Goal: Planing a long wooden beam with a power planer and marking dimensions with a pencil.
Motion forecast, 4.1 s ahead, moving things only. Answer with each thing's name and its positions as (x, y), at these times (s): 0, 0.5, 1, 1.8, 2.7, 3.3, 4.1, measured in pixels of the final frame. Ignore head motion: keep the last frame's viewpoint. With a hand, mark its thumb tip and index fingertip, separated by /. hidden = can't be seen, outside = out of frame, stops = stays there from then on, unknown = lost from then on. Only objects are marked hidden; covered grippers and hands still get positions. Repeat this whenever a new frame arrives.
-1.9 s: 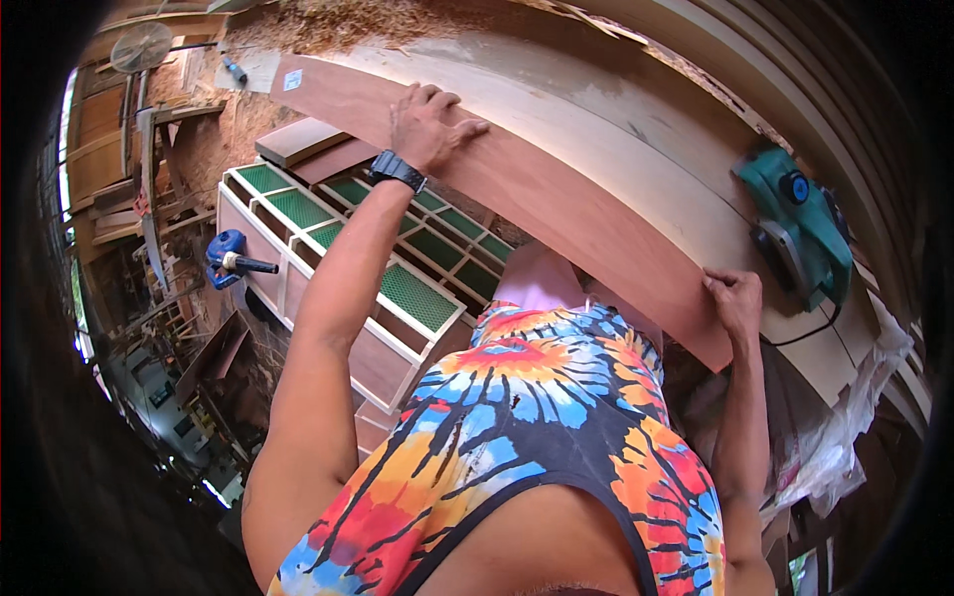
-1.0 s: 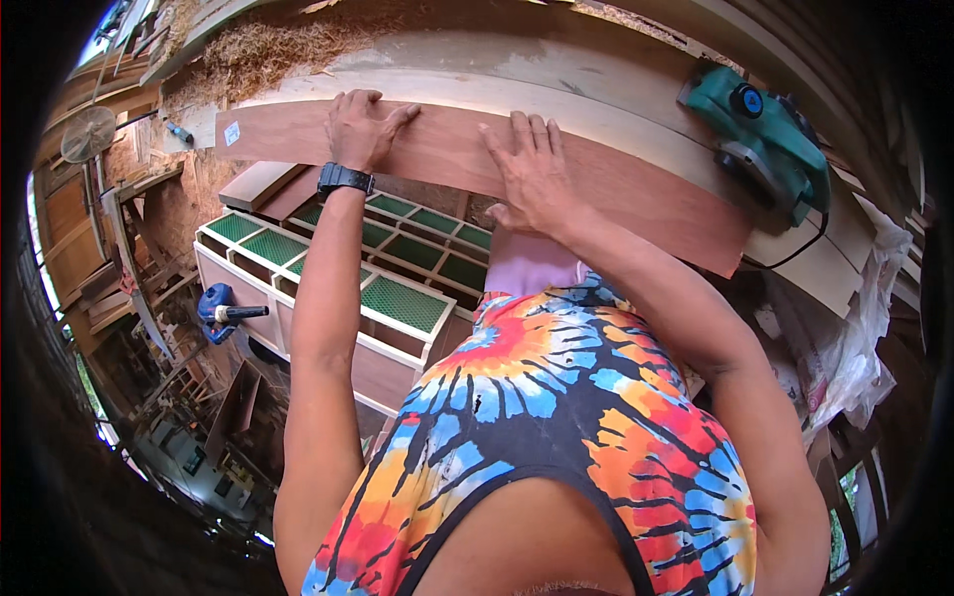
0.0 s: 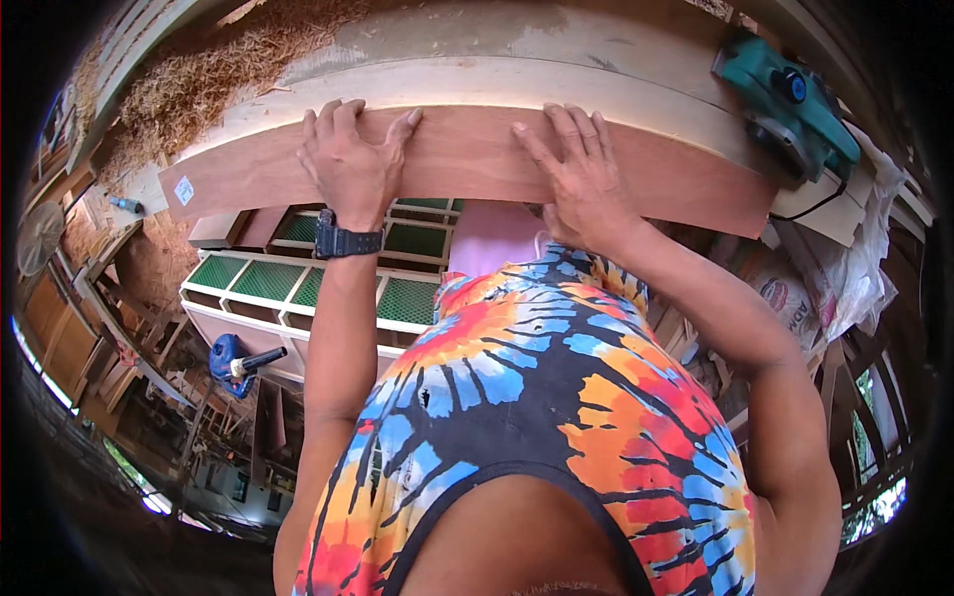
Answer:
reddish plywood strip with sticker: (465, 152) (413, 153) (380, 160) (364, 158) (467, 161) (504, 157) (502, 145)
left hand: (406, 117)/(360, 108) (371, 149)/(336, 108) (351, 134)/(322, 114) (285, 142)/(264, 142) (267, 154)/(232, 134) (433, 139)/(332, 130) (354, 122)/(324, 118)
right hand: (556, 197)/(523, 127) (571, 202)/(537, 120) (581, 201)/(549, 117) (564, 195)/(550, 118) (557, 210)/(544, 128) (585, 191)/(568, 116) unknown

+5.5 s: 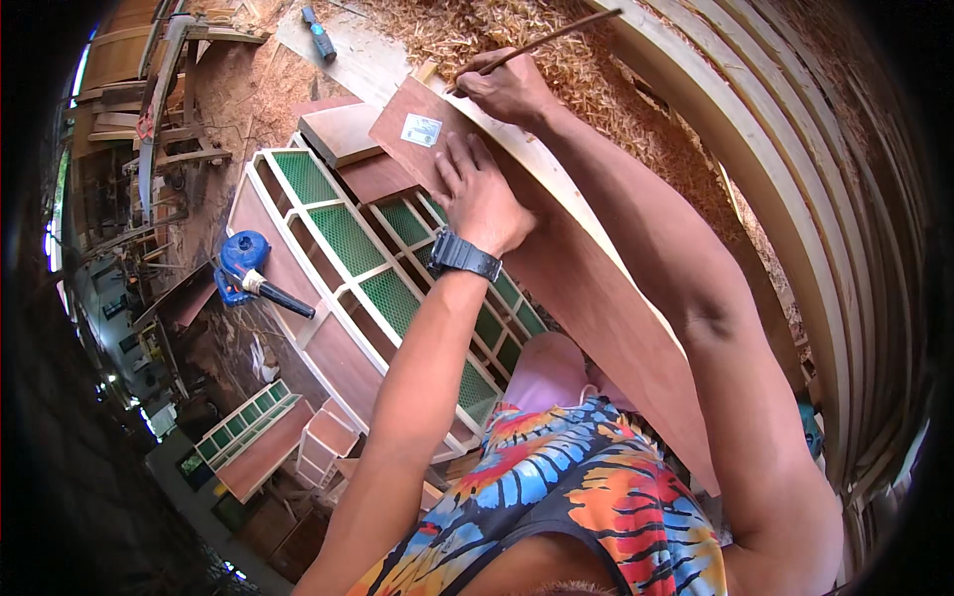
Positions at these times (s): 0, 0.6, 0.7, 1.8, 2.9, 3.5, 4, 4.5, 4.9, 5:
reddish plywood strip with sticker: (574, 276) (579, 286) (579, 285) (595, 299) (648, 368) (624, 363) (620, 360) (637, 367) stops
long brown pencil: (537, 43) (528, 56) (532, 55) (612, 136) (681, 478) (755, 394) (748, 379) (756, 439) (748, 443) (760, 460)
left hand: (519, 207)/(467, 138) (520, 210)/(468, 137) (520, 210)/(467, 136) (533, 207)/(462, 130) (628, 318)/(595, 290) (651, 357)/(608, 313) (650, 363)/(618, 306) (664, 369)/(628, 324) stops
right hand: (458, 77)/(460, 75) (479, 90)/(484, 100) (486, 94)/(491, 105) (553, 175)/(557, 173) (682, 412)/(696, 399) (701, 381)/(694, 375) (696, 378)/(689, 367) (719, 421)/(717, 416) (727, 435)/(726, 431) (732, 439)/(730, 436)

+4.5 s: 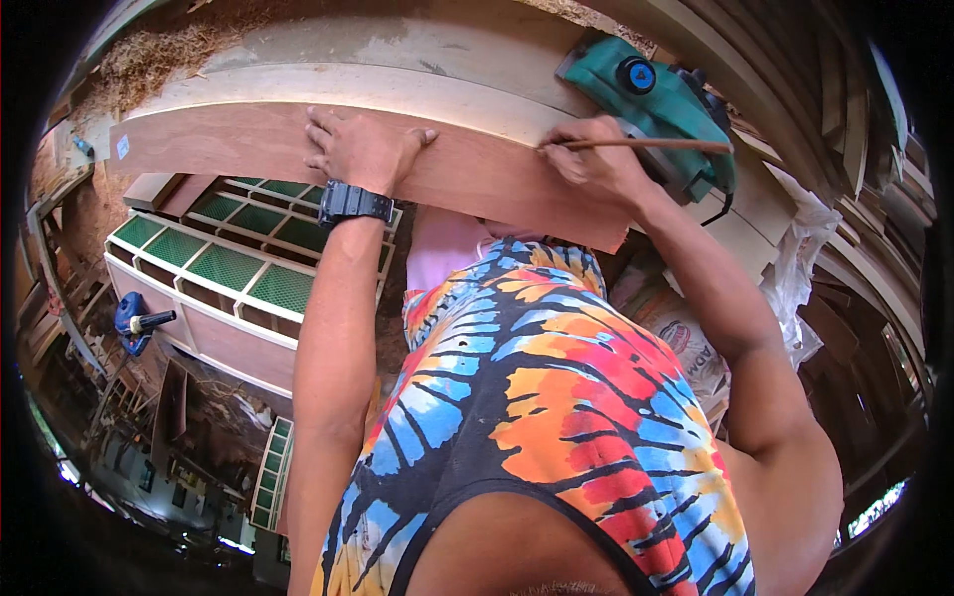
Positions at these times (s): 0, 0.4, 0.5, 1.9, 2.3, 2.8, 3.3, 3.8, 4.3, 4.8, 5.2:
reddish plywood strip with sticker: (391, 152) (394, 150) (396, 148) (391, 146) (380, 142) (386, 139) (385, 120) outside outside outside outside
long brown pencil: (634, 143) (637, 161) (671, 172) (569, 90) (364, 36) (574, 183) (561, 142) (758, 53) (774, 40) hidden hidden
long pale wooden beam: (365, 97) (365, 97) (365, 97) (365, 97) (365, 97) (365, 97) (365, 97) (365, 97) (365, 97) (332, 115) (351, 115)
left hand: (423, 132)/(346, 120) (424, 132)/(355, 120) (426, 131)/(357, 119) (435, 132)/(339, 108) (426, 129)/(338, 107) (427, 137)/(348, 101) (295, 113)/(263, 154) (329, 0)/outside (496, 5)/outside (439, 108)/(363, 134) (457, 116)/(435, 111)
right hand: (549, 146)/(547, 143) (594, 164)/(592, 162) (601, 163)/(598, 163) (511, 127)/(508, 126) (345, 86)/(346, 84) (589, 173)/(595, 177) (601, 178)/(603, 171) (785, 123)/(779, 101) (785, 74)/(787, 73) (774, 41)/(783, 32) (750, 117)/(746, 108)

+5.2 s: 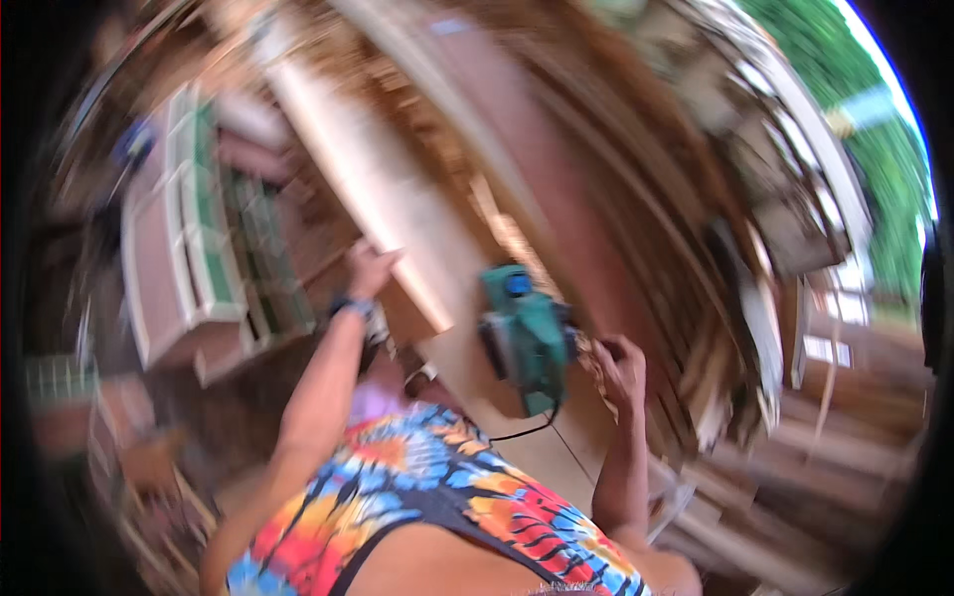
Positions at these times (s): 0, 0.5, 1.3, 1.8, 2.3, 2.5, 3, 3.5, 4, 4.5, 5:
green electric planer: (525, 340) (532, 330) (395, 238) (316, 111) (305, 82) (303, 76) (296, 44) (301, 78) (295, 66) (290, 42) (400, 161)
long pale wooden beam: (355, 201) (344, 205) (306, 160) (306, 160) (311, 152) (331, 156) (322, 133) (315, 147) (329, 146) (314, 131) (298, 126)
left hand: (400, 253)/(392, 242) (406, 238)/(357, 216) (358, 264)/(360, 249) (314, 270)/(316, 259) (349, 169)/(337, 169) (358, 183)/(363, 196) (351, 175)/(355, 188) (345, 165)/(352, 190) (355, 181)/(359, 204) (349, 173)/(350, 196) (331, 130)/(305, 117)
right hand: (597, 347)/(600, 343) (537, 358)/(541, 345) (379, 209)/(399, 207) (293, 90)/(306, 98) (284, 67)/(296, 70) (282, 62)/(293, 66) (278, 22)/(286, 24) (277, 67)/(290, 68) (276, 54)/(284, 55) (271, 24)/(280, 26) (378, 151)/(396, 154)

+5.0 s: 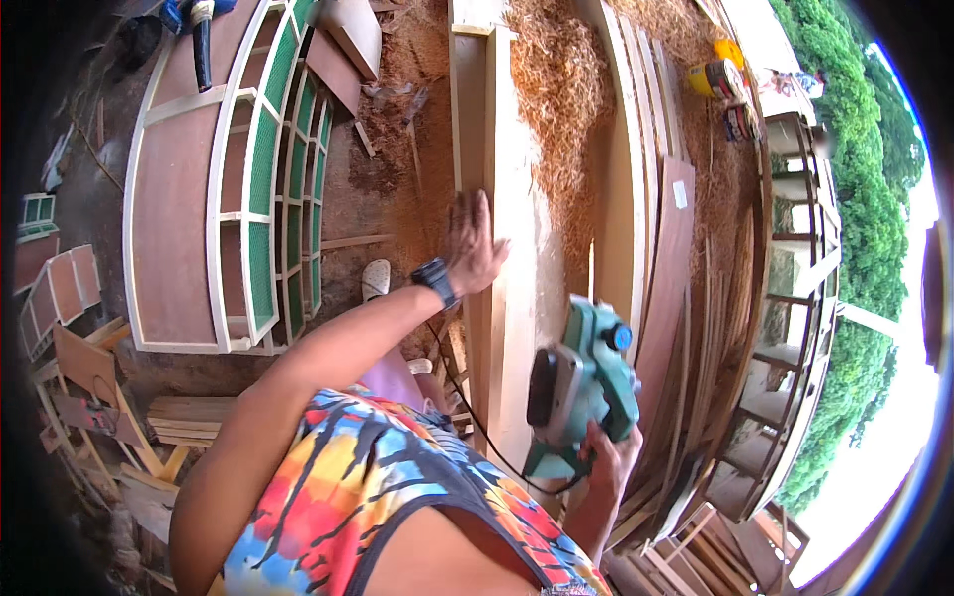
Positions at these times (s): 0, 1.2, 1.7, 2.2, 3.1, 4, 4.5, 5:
green electric planer: (581, 390) (534, 510) (514, 485) (519, 474) (531, 488) (509, 479) (517, 459) (543, 499)
long pale wooden beam: (493, 246) (484, 362) (494, 347) (505, 338) (501, 361) (495, 373) (498, 333) (488, 343)
left hand: (506, 235)/(482, 187) (507, 186)/(494, 162) (493, 165)/(490, 154) (500, 171)/(499, 160) (517, 176)/(508, 160) (507, 199)/(484, 181) (507, 186)/(480, 165) (493, 151)/(482, 138)
right hand: (593, 422)/(598, 421) (529, 535)/(538, 525) (504, 523)/(514, 517) (515, 510)/(522, 512) (527, 518)/(535, 508) (506, 515)/(513, 514) (515, 483)/(523, 482) (542, 528)/(547, 515)

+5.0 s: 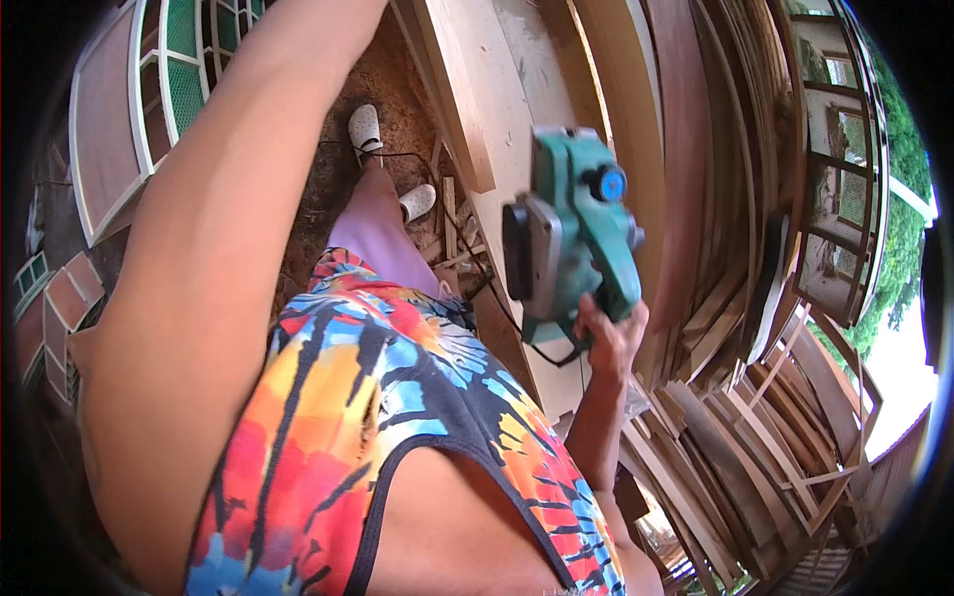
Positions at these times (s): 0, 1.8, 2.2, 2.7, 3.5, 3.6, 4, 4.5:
green electric planer: (574, 238) (514, 235) (511, 210) (497, 181) (467, 116) (466, 108) (452, 63) (442, 7)
long pale wooden beam: (455, 82) (464, 74) (462, 49) (455, 19) outside stops
left hand: outside outside outside outside (473, 279)/(477, 274) (468, 278)/(473, 273) (447, 213)/(433, 198) (456, 179)/(452, 140)
right hand: (585, 295)/(590, 276) (519, 312)/(535, 297) (522, 289)/(535, 273) (516, 255)/(525, 234) (483, 167)/(505, 165) (480, 157)/(504, 155) (465, 95)/(490, 97) (453, 20)/(471, 24)

